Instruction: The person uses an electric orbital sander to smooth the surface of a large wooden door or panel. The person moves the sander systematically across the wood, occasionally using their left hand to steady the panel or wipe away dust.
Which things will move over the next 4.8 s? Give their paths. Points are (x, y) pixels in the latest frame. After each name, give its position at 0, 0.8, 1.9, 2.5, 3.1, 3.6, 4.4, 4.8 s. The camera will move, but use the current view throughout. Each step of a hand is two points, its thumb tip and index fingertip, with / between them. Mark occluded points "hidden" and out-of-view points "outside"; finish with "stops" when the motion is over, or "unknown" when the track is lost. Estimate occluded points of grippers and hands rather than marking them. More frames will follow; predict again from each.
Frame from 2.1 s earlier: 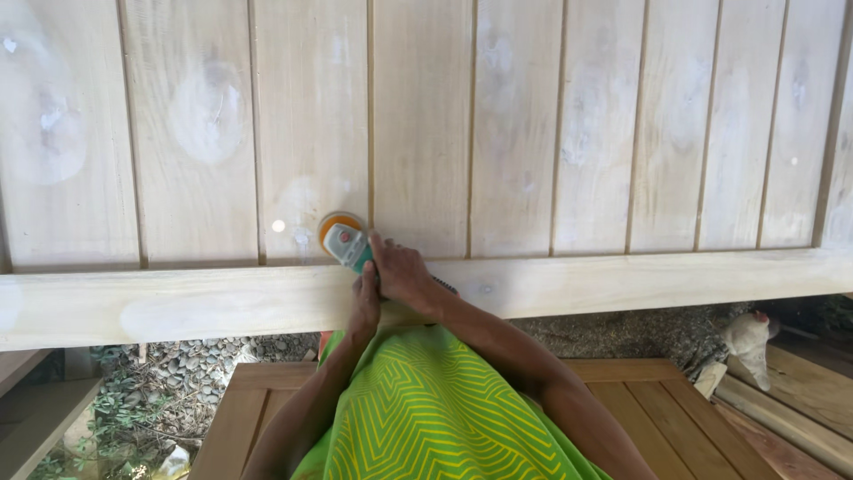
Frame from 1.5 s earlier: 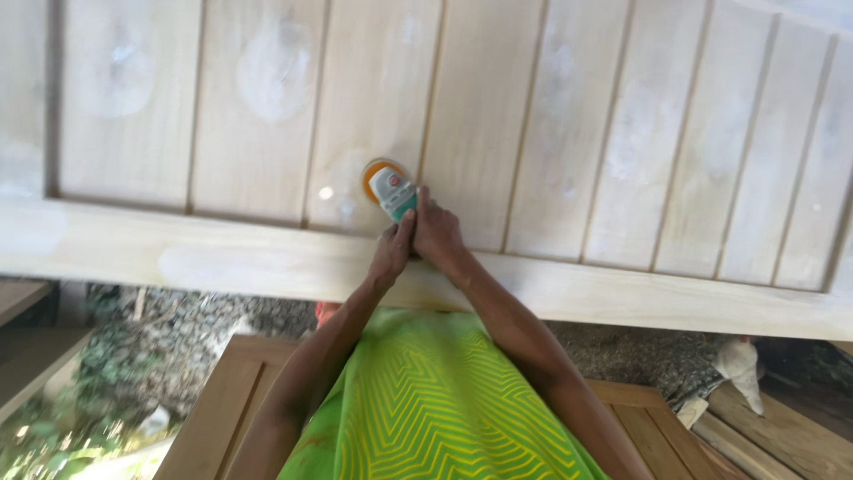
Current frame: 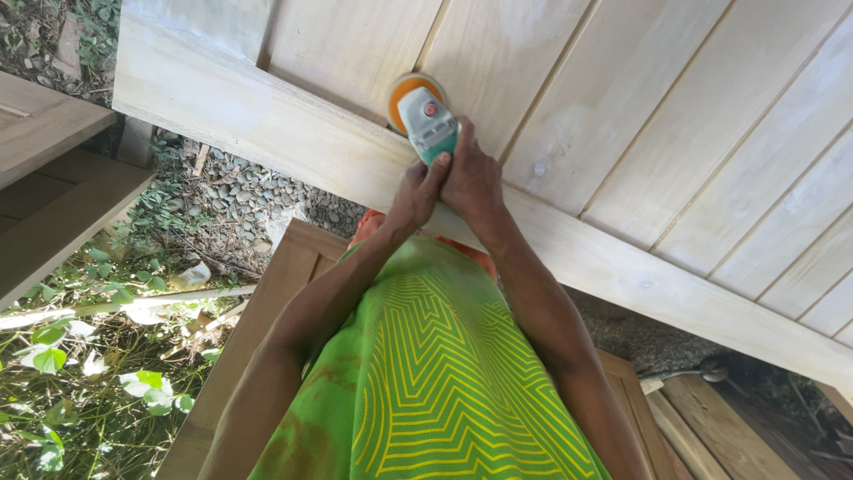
green and grey electric sander with orange disc: (428, 125) (502, 162) (324, 74) (314, 55) (375, 98) (388, 98) (438, 0) outside
left hand: (442, 156)/(449, 161) (517, 193)/(509, 200) (341, 97)/(365, 116) (328, 86)/(357, 113) (391, 130)/(405, 134) (405, 130)/(418, 135) (379, 107)/(380, 92) outside
right hand: (439, 158)/(460, 117) (494, 191)/(532, 156) (339, 107)/(352, 53) (333, 94)/(345, 39) (388, 132)/(406, 83) (401, 132)/(419, 84) (435, 49)/outside outside

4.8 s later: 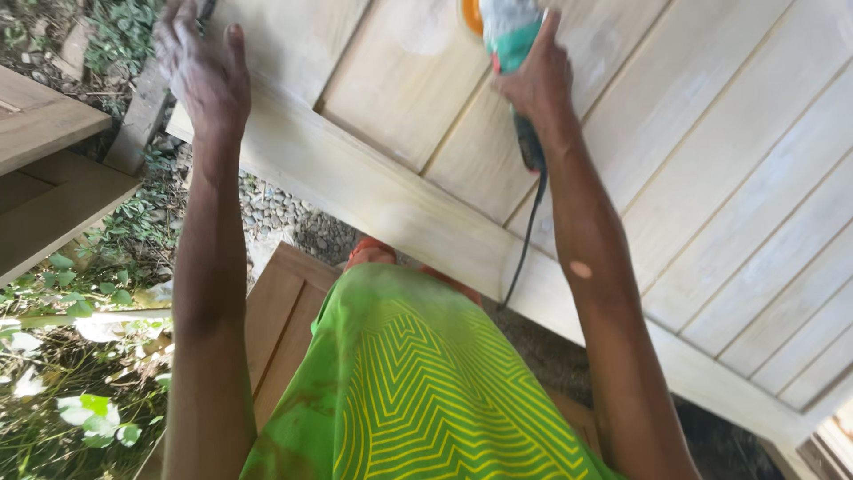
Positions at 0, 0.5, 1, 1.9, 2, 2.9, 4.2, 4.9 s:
green and grey electric sander with orange disc: (510, 29) (419, 121) (485, 25) (405, 99) (417, 80) (430, 61) (526, 127) (576, 135)
left hand: (231, 31)/(185, 6) (240, 7)/(212, 11) (241, 9)/(209, 16) (247, 4)/(225, 32) (246, 5)/(223, 33) (242, 3)/(216, 17) (242, 9)/(214, 21) (419, 134)/(402, 65)
right hand: (498, 73)/(544, 15) (426, 158)/(447, 102) (476, 71)/(519, 9) (405, 138)/(428, 81) (415, 123)/(441, 67) (430, 101)/(459, 43) (511, 160)/(557, 123) (556, 168)/(612, 135)

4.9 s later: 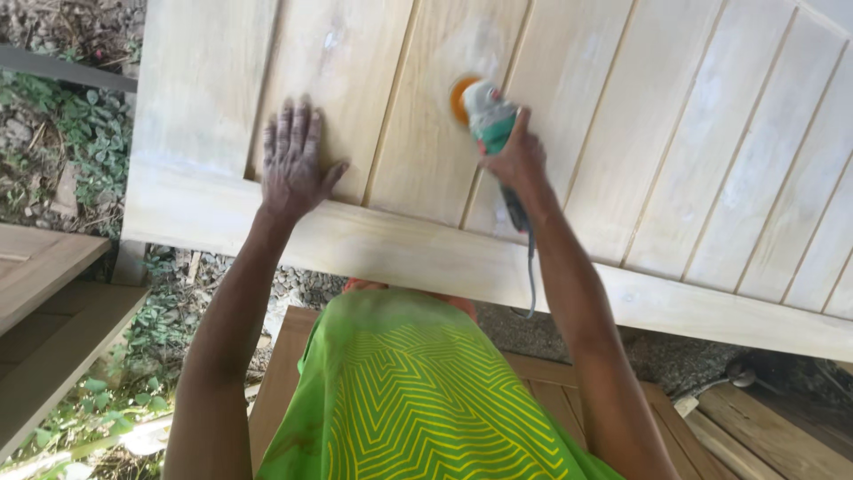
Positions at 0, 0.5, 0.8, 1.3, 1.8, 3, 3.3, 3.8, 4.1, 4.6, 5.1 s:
green and grey electric sander with orange disc: (490, 117) (490, 124) (516, 51) (504, 61) (449, 186) (455, 201) (438, 169) (480, 21) (467, 25) (419, 134) outside
left hand: (343, 161)/(305, 108) (354, 62)/(302, 16) (352, 52)/(295, 8) (346, 61)/(298, 19) (352, 81)/(308, 35) (334, 185)/(302, 151) (334, 181)/(298, 147) (334, 176)/(302, 144) (331, 177)/(299, 144) stops
right hand: (484, 153)/(523, 107) (485, 158)/(518, 116) (506, 91)/(547, 43) (491, 110)/(541, 53) (446, 217)/(475, 172) (453, 231)/(480, 189) (440, 206)/(465, 159) (473, 53)/outside (463, 70)/(498, 4) (425, 168)/(439, 117) (484, 34)/outside

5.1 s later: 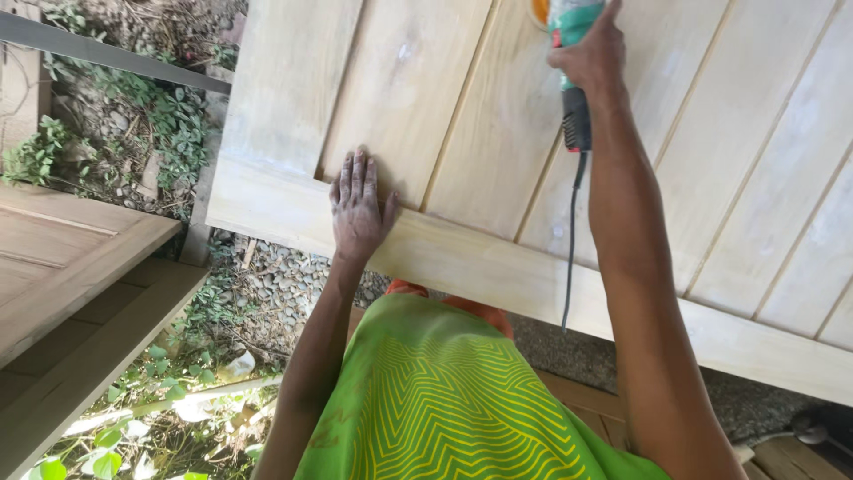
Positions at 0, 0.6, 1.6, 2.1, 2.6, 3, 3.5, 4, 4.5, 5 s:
green and grey electric sander with orange disc: (573, 20) (515, 180) (301, 137) outside outside (322, 90) (334, 41) outside outside (245, 108)
left hand: (393, 192)/(367, 158) (343, 176)/(289, 147) (208, 147)/(221, 168) (208, 144)/(225, 170) (211, 148)/(228, 176) (209, 142)/(229, 169) (203, 148)/(225, 176) (202, 142)/(223, 169) (202, 142)/(219, 165) (181, 149)/(204, 161)
right hand: (554, 56)/(613, 1) (506, 216)/(549, 170) (322, 163)/(311, 108) (382, 13)/outside outside (339, 123)/(342, 50) (351, 80)/outside outside (330, 35)/outside (273, 138)/(245, 79)

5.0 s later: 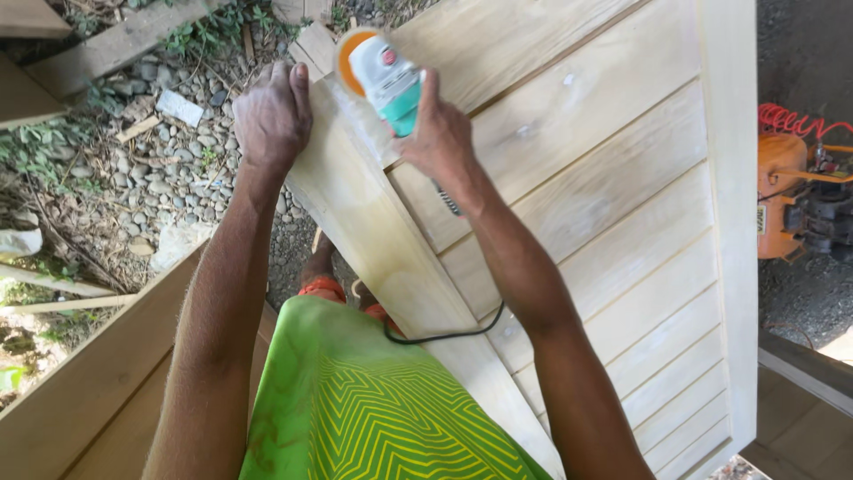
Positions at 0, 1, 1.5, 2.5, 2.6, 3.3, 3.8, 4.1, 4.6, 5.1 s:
green and grey electric sander with orange disc: (393, 88) (607, 28) (445, 72) (442, 312) (464, 341) (484, 408) (389, 249) (375, 254) (385, 253) (333, 232)
left hand: (296, 65)/(291, 82) (308, 65)/(294, 84) (290, 67)/(289, 66) (443, 346)/(436, 338) (467, 370)/(461, 360) (478, 421)/(457, 415) (378, 261)/(379, 273) (365, 272)/(371, 284) (375, 278)/(374, 292) (319, 258)/(325, 276)
right hand: (392, 130)/(420, 70) (597, 2)/outside (434, 104)/(490, 52) (436, 337)/(467, 317) (457, 361)/(483, 343) (465, 421)/(502, 424) (362, 280)/(416, 263) (350, 291)/(401, 264) (356, 288)/(409, 267) (300, 272)/(364, 244)

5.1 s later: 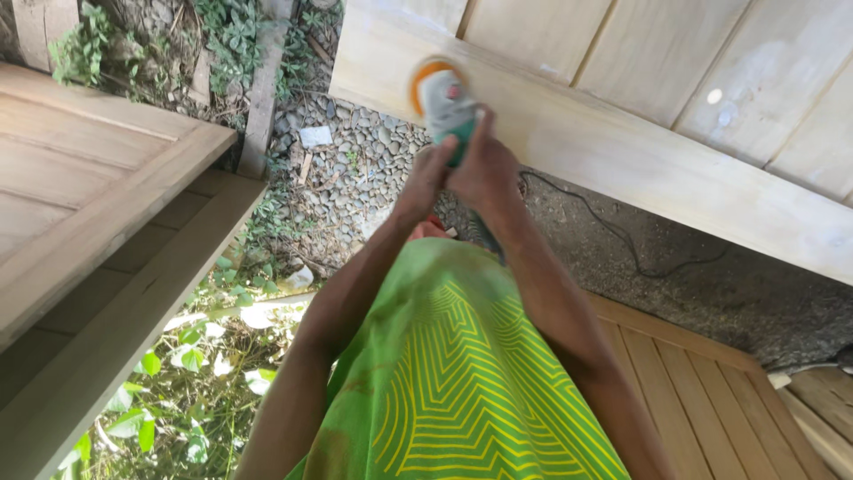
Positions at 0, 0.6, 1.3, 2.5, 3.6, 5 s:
green and grey electric sander with orange disc: (449, 112) (485, 139) (733, 256) (848, 295) (640, 158) outside
left hand: (449, 141)/(467, 161) (478, 165)/(493, 168) (734, 271)/(707, 279) (835, 323)/(811, 298) (529, 105)/(486, 51) (819, 195)/(811, 153)
right hand: (443, 166)/(483, 105) (478, 187)/(516, 147) (699, 274)/(755, 273) (818, 305)/outside (619, 202)/(670, 164) outside

